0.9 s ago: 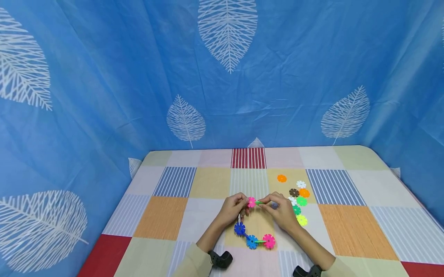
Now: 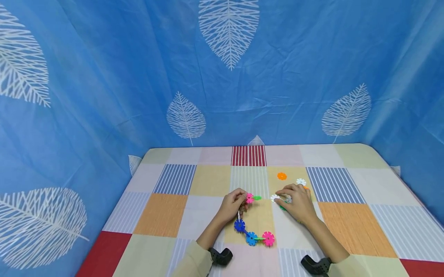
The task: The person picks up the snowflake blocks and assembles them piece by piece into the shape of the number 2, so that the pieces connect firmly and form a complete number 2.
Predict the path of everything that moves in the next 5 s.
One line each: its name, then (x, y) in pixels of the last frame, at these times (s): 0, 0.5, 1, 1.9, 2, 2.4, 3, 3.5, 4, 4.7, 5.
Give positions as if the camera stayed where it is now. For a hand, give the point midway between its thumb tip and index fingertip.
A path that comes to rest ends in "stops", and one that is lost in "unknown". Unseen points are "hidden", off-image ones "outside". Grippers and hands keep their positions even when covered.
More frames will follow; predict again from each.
white snowflake block: (275, 199) (270, 196) (265, 198) stops
yellow snowflake block: (302, 218) (302, 218) (302, 218) (302, 218) (302, 218) (302, 218) (302, 218) (299, 216) (296, 214) (274, 201) (273, 201)
right hand: (277, 198) (271, 193) (266, 196) (265, 198) (265, 198) (265, 198) (295, 210) (301, 218) (298, 216) (277, 203) (275, 202)

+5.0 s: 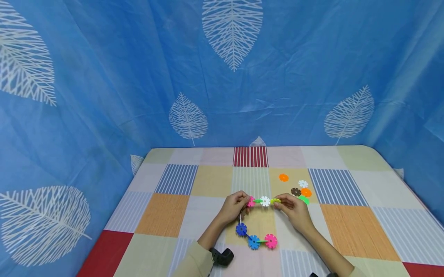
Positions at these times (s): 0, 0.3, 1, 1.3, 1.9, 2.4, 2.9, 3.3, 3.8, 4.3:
light green snowflake block: (257, 201) (257, 201) (258, 202) (255, 201) (250, 202) stops
white snowflake block: (265, 202) (265, 203) (265, 203) (262, 202) (256, 202) stops
yellow snowflake block: (275, 202) (275, 201) (274, 202) (270, 202) (265, 202) stops
orange snowflake block: (284, 178) (284, 178) (284, 178) (284, 178) (284, 178) (284, 178) (273, 199) (272, 201) stops
left hand: (252, 201) (252, 201) (253, 202) (257, 198) (261, 204) stops
right hand: (277, 203) (276, 203) (274, 206) (273, 203) (274, 193) (286, 178) (275, 196) (274, 199) stops

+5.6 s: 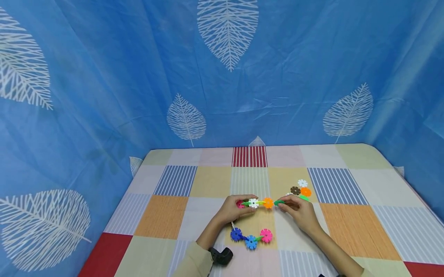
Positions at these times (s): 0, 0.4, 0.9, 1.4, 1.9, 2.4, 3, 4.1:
right hand: (281, 205) (278, 207) (278, 210) (278, 209) (277, 210) (276, 210) (292, 196) (285, 196)

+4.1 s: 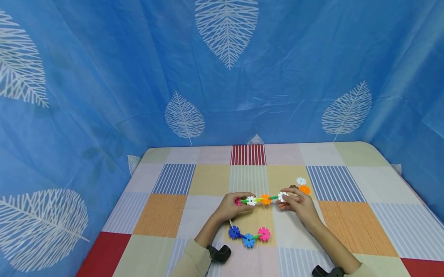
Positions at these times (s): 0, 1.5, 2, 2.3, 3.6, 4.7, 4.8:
multicolored snowflake block chain: (234, 232) (236, 231) (230, 199) (233, 184) (236, 176) (246, 174) (246, 174)
light green snowflake block: (244, 202) (244, 200) (251, 182) (256, 178) (261, 177) (259, 194) (259, 194)
white snowflake block: (251, 201) (251, 200) (257, 184) (261, 182) (263, 183) (254, 198) (255, 198)
yellow snowflake block: (258, 200) (258, 200) (263, 188) (266, 188) (265, 190) (250, 202) (250, 203)
orange snowflake block: (265, 199) (265, 201) (270, 191) (270, 192) (267, 197) (245, 207) (245, 207)
dark green snowflake block: (273, 198) (272, 199) (276, 194) (274, 198) (269, 204) (238, 211) (239, 211)
white snowflake block: (282, 197) (279, 198) (282, 197) (278, 202) (271, 211) (233, 215) (233, 215)
left hand: (256, 203) (256, 200) (235, 184) (237, 190) (236, 187) (233, 184) (232, 183)
right hand: (284, 195) (280, 196) (286, 195) (283, 200) (275, 205) (247, 220) (248, 219)

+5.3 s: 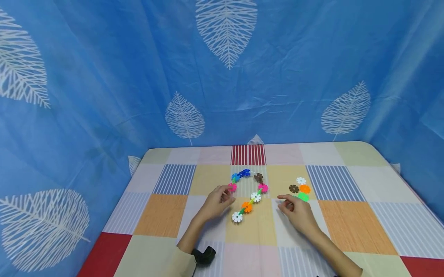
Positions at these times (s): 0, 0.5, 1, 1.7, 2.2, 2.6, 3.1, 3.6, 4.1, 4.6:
multicolored snowflake block chain: (246, 173) (246, 173) (248, 165) (252, 166) stops
light green snowflake block: (259, 192) (261, 192) (265, 182) (267, 184) stops
white snowflake block: (255, 197) (257, 197) (263, 187) stops
yellow snowflake block: (251, 202) (252, 201) (259, 192) stops
orange snowflake block: (247, 207) (248, 207) (257, 197) stops
dark green snowflake block: (242, 212) (244, 211) (253, 203) stops
white snowflake block: (237, 217) (239, 216) (250, 207) (251, 209) (250, 211) (251, 209) stops
dark green snowflake block: (295, 200) (295, 200) (262, 205) (259, 207) stops
brown snowflake block: (293, 189) (293, 189) (293, 189) (293, 189) (293, 189) (293, 189) (294, 187) (275, 199) (265, 206) (264, 207)
left hand: (235, 193) (243, 215) (252, 207) (253, 208) (253, 211) (253, 210) stops
right hand: (280, 204) (297, 201) (263, 207) (259, 209) (258, 212) (258, 210) (296, 187) (276, 195) (267, 205) (266, 206)

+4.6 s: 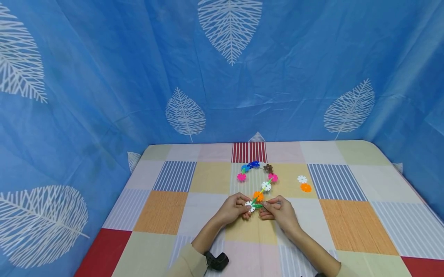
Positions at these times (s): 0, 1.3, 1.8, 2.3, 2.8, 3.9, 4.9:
light green snowflake block: hidden (287, 202) (274, 204) (271, 207) stops
orange snowflake block: (306, 188) (306, 188) (306, 188) (306, 188) (306, 188) (282, 202) (279, 206)
right hand: (267, 205) (288, 202) (276, 206) (274, 210) (273, 210) (285, 198) (281, 205)

